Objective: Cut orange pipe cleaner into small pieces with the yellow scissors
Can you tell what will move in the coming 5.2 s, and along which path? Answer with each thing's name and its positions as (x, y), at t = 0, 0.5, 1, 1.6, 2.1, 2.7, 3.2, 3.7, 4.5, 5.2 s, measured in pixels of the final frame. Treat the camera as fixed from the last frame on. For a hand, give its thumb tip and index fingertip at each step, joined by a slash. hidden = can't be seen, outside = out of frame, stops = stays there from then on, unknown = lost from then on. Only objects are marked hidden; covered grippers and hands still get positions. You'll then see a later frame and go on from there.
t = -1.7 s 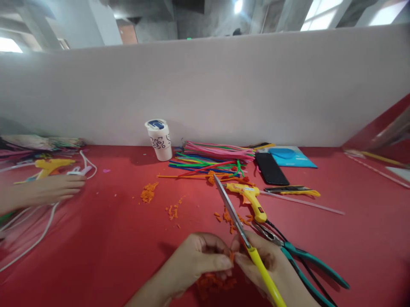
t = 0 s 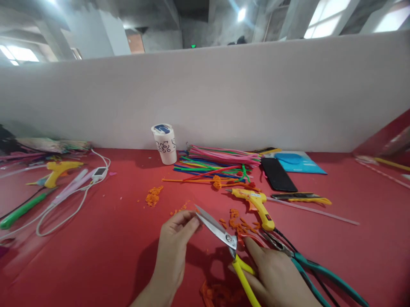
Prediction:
yellow-handled scissors: (235, 258) (234, 257) (234, 258) (234, 257) (236, 247) (240, 247) (231, 253) (258, 218) (254, 225) (252, 230)
short orange pipe cleaner piece: (197, 214) (194, 210) (192, 210) (193, 210) (209, 224) (230, 251) hidden hidden hidden hidden
left hand: (199, 220)/(200, 216) (196, 217)/(198, 217) (196, 217)/(198, 218) (195, 216)/(197, 217) (210, 229)/(210, 230) (225, 251)/(228, 254) (201, 233)/(206, 241) (185, 214)/(192, 208) (236, 292)/(243, 300) (225, 278)/(230, 276)
right hand: (236, 260)/(247, 262) (235, 262)/(243, 261) (236, 261)/(245, 262) (235, 260)/(249, 265) (231, 252)/(240, 260) (236, 257)/(242, 258) (243, 265)/(244, 260) (262, 225)/(260, 225) (259, 235)/(261, 236) (254, 240)/(262, 241)

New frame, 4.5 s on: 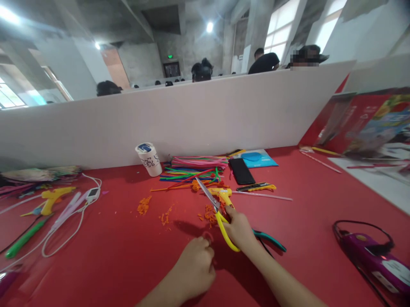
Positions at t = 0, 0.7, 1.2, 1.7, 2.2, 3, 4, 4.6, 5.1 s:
yellow-handled scissors: (218, 214) (216, 218) (206, 203) (189, 201) (188, 203) (190, 201) (199, 235) stops
short orange pipe cleaner piece: hidden (197, 250) (198, 210) hidden hidden hidden (168, 207) stops
left hand: (207, 262)/(213, 266) (197, 253)/(200, 251) (196, 211)/(195, 210) (186, 210)/(187, 206) unknown
right hand: (222, 221)/(223, 220) (218, 224)/(222, 224) (199, 213)/(202, 214) (188, 210)/(192, 208) (187, 211)/(189, 208) (192, 210)/(195, 207) (200, 238)/(208, 236) stops

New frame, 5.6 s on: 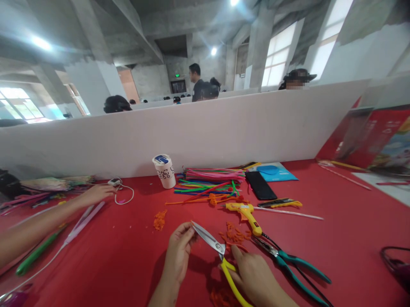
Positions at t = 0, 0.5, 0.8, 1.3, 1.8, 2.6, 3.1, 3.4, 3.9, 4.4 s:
yellow-handled scissors: (224, 260) (223, 260) (223, 260) (234, 244) (231, 245) (225, 261) (226, 260) (227, 259) (230, 254) (238, 246)
short orange pipe cleaner piece: (192, 224) (192, 224) (193, 225) (222, 255) (222, 253) (192, 226) (192, 226) (191, 226) (198, 228) (220, 250)
left hand: (195, 229)/(195, 227) (194, 229)/(195, 227) (194, 228)/(195, 228) (225, 262)/(225, 262) (221, 255)/(220, 254) (196, 231)/(196, 231) (196, 231)/(197, 230) (197, 230)/(198, 230) (201, 233)/(201, 235) (221, 253)/(220, 252)
right hand: (226, 264)/(233, 260) (226, 263)/(232, 261) (227, 262)/(232, 262) (222, 251)/(223, 256) (226, 252)/(236, 257) (227, 263)/(234, 259) (229, 263)/(234, 261) (231, 263)/(235, 261) (232, 258)/(238, 261) (230, 255)/(238, 262)

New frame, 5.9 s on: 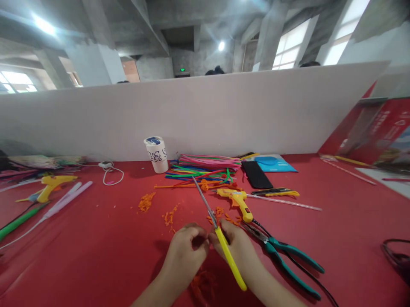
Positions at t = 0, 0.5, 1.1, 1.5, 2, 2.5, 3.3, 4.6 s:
yellow-handled scissors: (218, 229) (212, 237) (212, 238) (212, 237) (212, 238) (213, 236) (221, 226) (208, 241)
short orange pipe cleaner piece: (208, 239) (178, 204) (176, 202) (175, 202) (175, 202) (180, 206) (210, 237) (174, 204)
left hand: (206, 242)/(212, 245) (182, 210)/(181, 211) (180, 209)/(180, 208) (179, 208)/(180, 206) (178, 208)/(178, 207) (183, 210)/(182, 212) (206, 241)/(210, 243) (176, 210)/(177, 209)

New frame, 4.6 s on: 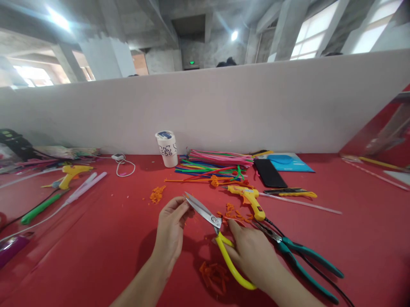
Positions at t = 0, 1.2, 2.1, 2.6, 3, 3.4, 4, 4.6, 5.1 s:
yellow-handled scissors: (219, 235) (236, 220) (241, 218) (240, 217) (227, 225) (233, 222) (232, 226) (218, 236) (218, 236)
short orange pipe cleaner piece: (186, 198) (223, 231) (226, 229) (222, 228) (209, 217) (223, 232) (221, 232) (186, 199) (185, 198)
left hand: (189, 203)/(190, 202) (216, 235)/(219, 242) (216, 225)/(213, 241) (221, 234)/(218, 236) (209, 220)/(208, 223) (215, 235)/(218, 242) (220, 234)/(222, 239) (190, 205)/(191, 204) (189, 204)/(190, 205)
right hand: (221, 237)/(230, 238) (226, 229)/(233, 234) (227, 227)/(229, 232) (225, 224)/(226, 228) (224, 232)/(236, 237) (229, 232)/(233, 233) (225, 232)/(237, 235) (220, 236)/(228, 236) (221, 239)/(228, 236)

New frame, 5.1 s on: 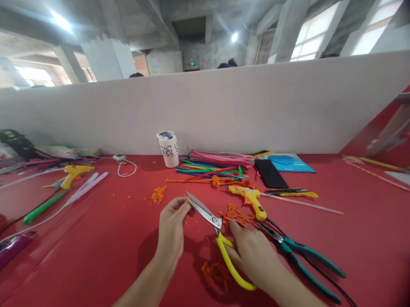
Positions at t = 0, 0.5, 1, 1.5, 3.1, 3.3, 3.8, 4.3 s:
yellow-handled scissors: (220, 236) (219, 236) (228, 223) (237, 220) hidden (251, 198) (249, 199) (247, 200)
short orange pipe cleaner piece: (187, 198) (187, 197) (200, 203) (225, 232) hidden hidden hidden hidden
left hand: (191, 203)/(192, 204) (191, 203)/(192, 205) (201, 208)/(200, 210) (221, 237)/(223, 242) (193, 205)/(179, 188) (208, 214)/(193, 189) (206, 216)/(199, 190) (185, 189)/(176, 171)
right hand: (223, 239)/(230, 236) (223, 239)/(230, 238) (223, 230)/(231, 238) (227, 228)/(235, 232) unknown

